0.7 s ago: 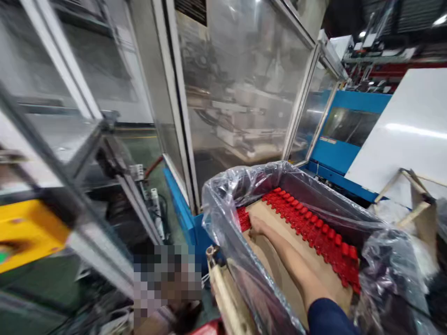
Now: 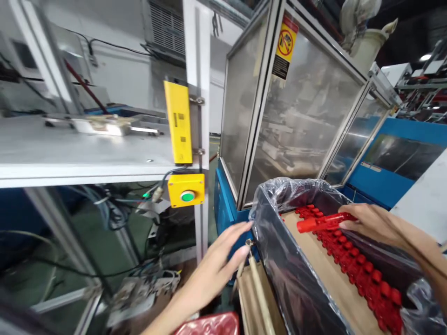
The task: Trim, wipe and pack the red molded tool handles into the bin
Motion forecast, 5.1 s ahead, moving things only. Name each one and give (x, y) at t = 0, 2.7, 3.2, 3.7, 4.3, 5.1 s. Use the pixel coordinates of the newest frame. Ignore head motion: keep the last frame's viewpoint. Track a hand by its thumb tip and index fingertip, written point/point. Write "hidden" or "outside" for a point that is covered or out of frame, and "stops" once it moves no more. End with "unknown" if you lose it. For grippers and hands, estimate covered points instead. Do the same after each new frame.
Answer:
all-red molded handle shell: (325, 222) (71, 133) (71, 133) (71, 133) hidden hidden

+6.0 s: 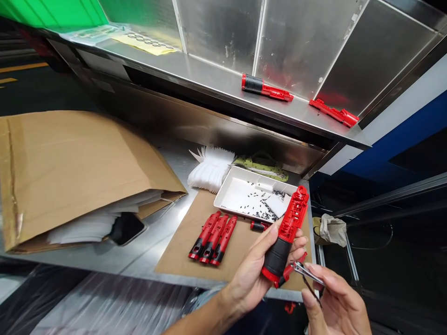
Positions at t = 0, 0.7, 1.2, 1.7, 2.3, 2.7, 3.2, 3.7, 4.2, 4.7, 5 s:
red tool handle with black grip: (286, 235) (291, 239) (293, 241) (294, 244) (296, 244) stops
metal nail clippers: (309, 276) (301, 281) (302, 284) (323, 304) (305, 286) (306, 288) (310, 283) (306, 280) (318, 284) (307, 280) (319, 290)
left hand: (280, 225)/(291, 222) (286, 231)/(296, 223) (289, 232)/(298, 224) (286, 232)/(305, 236) (289, 232)/(308, 239) (290, 234)/(306, 237) (288, 229)/(312, 240) (288, 231)/(305, 233) (286, 229)/(312, 241) stops
right hand: (304, 287)/(321, 280) (301, 289)/(310, 291) (303, 289)/(310, 292) (320, 309)/(333, 323) (304, 292)/(312, 297) (304, 289)/(311, 299) (308, 290)/(320, 295) (306, 284)/(314, 294) (314, 297)/(329, 303) (306, 284)/(316, 291) (314, 297)/(327, 308)

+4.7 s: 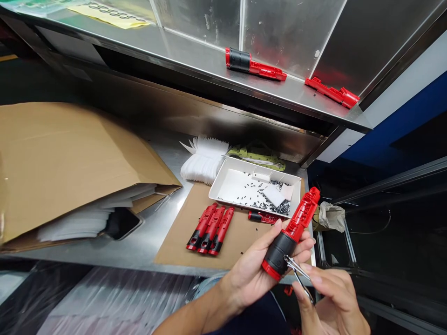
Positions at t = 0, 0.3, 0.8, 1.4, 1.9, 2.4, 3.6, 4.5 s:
red tool handle with black grip: (291, 234) (291, 234) (291, 233) (292, 235) (284, 229) (274, 225) (248, 279) (255, 275)
metal nail clippers: (298, 272) (311, 281) (297, 276) (318, 281) (338, 269) hidden hidden hidden
left hand: (281, 221)/(307, 232) (281, 222)/(305, 230) (284, 222)/(299, 224) (282, 221)/(304, 230) (276, 221)/(293, 222) (265, 217)/(284, 219) (282, 228)/(295, 227) (284, 224)/(301, 237)
right hand: (297, 276)/(307, 282) (306, 288)/(319, 298) (296, 281)/(306, 288) (311, 293)/(325, 300) (332, 270)/(344, 255) (279, 225)/(275, 226) (281, 255)/(280, 254) (282, 253)/(278, 256)

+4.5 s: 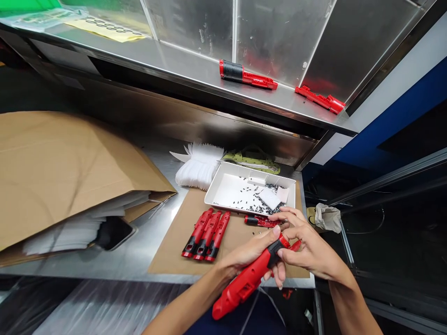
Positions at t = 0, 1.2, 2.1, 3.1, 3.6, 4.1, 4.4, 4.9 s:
red tool handle with black grip: (251, 276) (256, 268) (243, 253) (227, 239) stops
red tool handle with black grip: (295, 248) (295, 248) (295, 248) (283, 258) (248, 252) (250, 247) (256, 240) (260, 243)
metal nail clippers: hidden hidden (259, 241) (259, 241) (259, 241) (268, 241) (293, 268) hidden
red tool handle with black grip: (218, 236) (218, 236) (218, 236) (208, 237) stops
left hand: (279, 226)/(296, 238) (280, 219)/(286, 249) (253, 279)/(260, 260) (251, 243)/(255, 241) (249, 250)/(255, 259) (246, 238)/(263, 232) (254, 237)/(265, 224) (259, 236)/(267, 220)
right hand: (277, 253)/(274, 257) (286, 240)/(285, 240) unknown

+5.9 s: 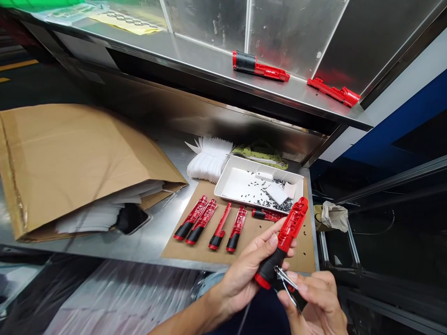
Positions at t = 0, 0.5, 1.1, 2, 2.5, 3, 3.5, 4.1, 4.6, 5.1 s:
red tool handle with black grip: (281, 242) (286, 243) (286, 242) (290, 239) (287, 237) (289, 238) (290, 241) stops
metal nail clippers: (288, 281) (293, 280) (297, 276) (297, 271) (297, 267) (306, 276) (297, 271) (297, 275) (297, 273) (304, 272)
left hand: (283, 237)/(291, 219) (286, 237)/(294, 221) (282, 230)/(294, 222) (288, 233)/(297, 222) stops
right hand: (284, 288)/(295, 294) (292, 289)/(301, 303) (290, 289)/(303, 294) (297, 291)/(307, 302) (295, 288)/(306, 294) (301, 293)/(314, 304) (293, 288)/(304, 296) (298, 293)/(309, 297) (296, 288)/(305, 296) (304, 293)/(317, 302)

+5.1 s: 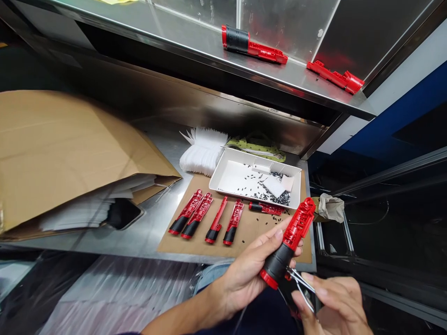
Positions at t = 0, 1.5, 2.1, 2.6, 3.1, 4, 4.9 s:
red tool handle with black grip: (288, 243) (288, 243) (287, 242) (286, 243) (288, 243) (288, 242) (275, 231)
metal nail clippers: (301, 283) (297, 280) (314, 286) (296, 277) (295, 278) (297, 276) hidden
left hand: (287, 230)/(298, 218) (287, 229)/(298, 219) (285, 230)/(298, 221) (282, 229)/(297, 222) (285, 230)/(300, 222) (287, 228)/(300, 221) (273, 220)/(292, 225)
right hand: (300, 288)/(314, 299) (294, 282)/(304, 289) (303, 288)/(320, 300) (294, 280)/(304, 287) (293, 280)/(304, 288) (294, 281)/(305, 287) (289, 233)/(292, 233)

